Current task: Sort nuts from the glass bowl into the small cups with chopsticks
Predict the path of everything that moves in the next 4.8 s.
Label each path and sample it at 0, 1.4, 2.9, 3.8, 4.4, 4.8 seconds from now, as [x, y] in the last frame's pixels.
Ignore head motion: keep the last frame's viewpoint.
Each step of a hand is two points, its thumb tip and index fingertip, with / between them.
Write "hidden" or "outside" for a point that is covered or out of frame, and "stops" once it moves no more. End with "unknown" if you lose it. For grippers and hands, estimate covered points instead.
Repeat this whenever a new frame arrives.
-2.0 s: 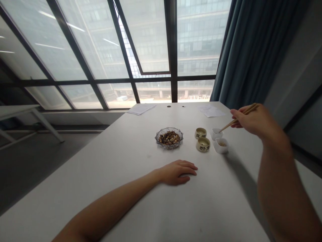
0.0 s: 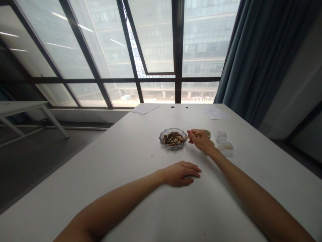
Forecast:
wooden chopsticks: [190, 136] [227, 121] [194, 132] [191, 135] [191, 135] [196, 131]
right hand: [187, 131]/[190, 139] [223, 113]/[223, 119] [190, 127]/[192, 135] [186, 130]/[188, 137] [188, 128]/[188, 136] [193, 123]/[192, 131]

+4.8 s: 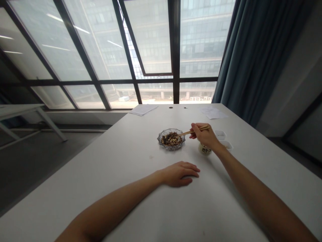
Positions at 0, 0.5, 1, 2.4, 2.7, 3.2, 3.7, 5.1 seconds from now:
wooden chopsticks: [194, 131] [188, 137] [188, 137] [238, 119] [227, 114] [192, 133] [187, 137] [236, 118]
right hand: [191, 123]/[190, 132] [183, 132]/[186, 140] [184, 132]/[186, 140] [235, 110]/[236, 114] [225, 105]/[224, 114] [188, 125]/[189, 134] [183, 132]/[185, 140] [233, 111]/[233, 116]

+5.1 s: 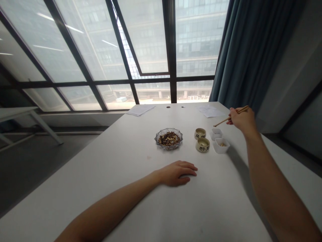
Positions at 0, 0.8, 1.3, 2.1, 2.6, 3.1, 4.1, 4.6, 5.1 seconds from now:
wooden chopsticks: [232, 116] [215, 116] [186, 134] [184, 136] [208, 118] [230, 118] [201, 123] [187, 134] [186, 137]
small dark nut: hidden hidden hidden hidden [190, 125] [215, 129] hidden hidden hidden
right hand: [229, 109]/[229, 114] [211, 107]/[212, 115] [182, 129]/[184, 137] [180, 131]/[183, 139] [205, 110]/[205, 119] [227, 111]/[227, 116] [197, 116]/[198, 124] [183, 130]/[186, 136] [182, 131]/[184, 138]

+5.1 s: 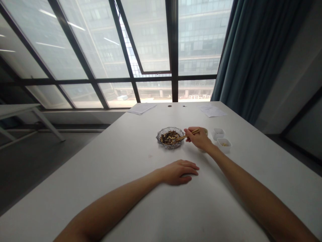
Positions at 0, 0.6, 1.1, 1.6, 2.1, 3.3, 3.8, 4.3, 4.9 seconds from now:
wooden chopsticks: [188, 136] [190, 133] [187, 136] [196, 127] [238, 113] [233, 123] [235, 121] [239, 118] [224, 112]
small dark nut: hidden hidden hidden [181, 131] [212, 130] hidden [218, 125] [219, 129] hidden
right hand: [184, 130]/[186, 137] [187, 126]/[188, 134] [184, 129]/[187, 138] [195, 119]/[193, 128] [237, 103]/[234, 112] [230, 118]/[228, 121] [238, 115]/[234, 120] [237, 108]/[237, 114] [223, 101]/[220, 110]

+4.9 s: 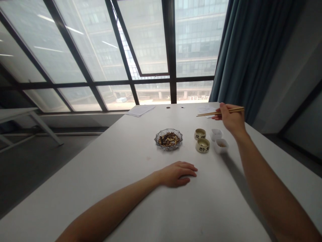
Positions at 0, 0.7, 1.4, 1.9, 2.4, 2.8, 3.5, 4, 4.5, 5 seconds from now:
wooden chopsticks: [221, 113] [186, 136] [201, 122] [247, 121] [238, 118] [210, 117] [183, 137] [185, 137] [182, 139] [197, 125]
pale nut: hidden hidden [183, 128] [226, 139] hidden hidden hidden hidden hidden hidden
right hand: [219, 102]/[217, 111] [181, 129]/[184, 136] [197, 112]/[197, 122] [240, 111]/[240, 119] [231, 109]/[233, 115] [206, 108]/[204, 116] [178, 132]/[180, 139] [179, 130]/[181, 138] [177, 135]/[179, 142] [193, 116]/[192, 125]

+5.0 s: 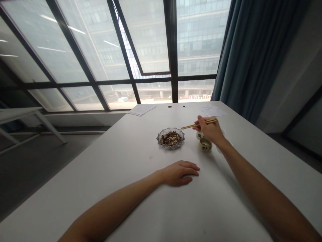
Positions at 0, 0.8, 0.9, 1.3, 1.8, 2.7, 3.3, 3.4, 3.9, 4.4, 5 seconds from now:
wooden chopsticks: [199, 124] [233, 118] [233, 118] [223, 114] [184, 136] [180, 145] [180, 145] [179, 145] [183, 144] [233, 159] [245, 160]
right hand: [195, 115]/[194, 124] [229, 111]/[230, 117] [229, 109]/[229, 116] [219, 104]/[218, 113] [181, 131]/[183, 140] [178, 143]/[181, 150] [179, 145]/[181, 151] [179, 145]/[181, 152] [181, 144]/[182, 151] [229, 158]/[227, 161] [242, 161]/[239, 163]

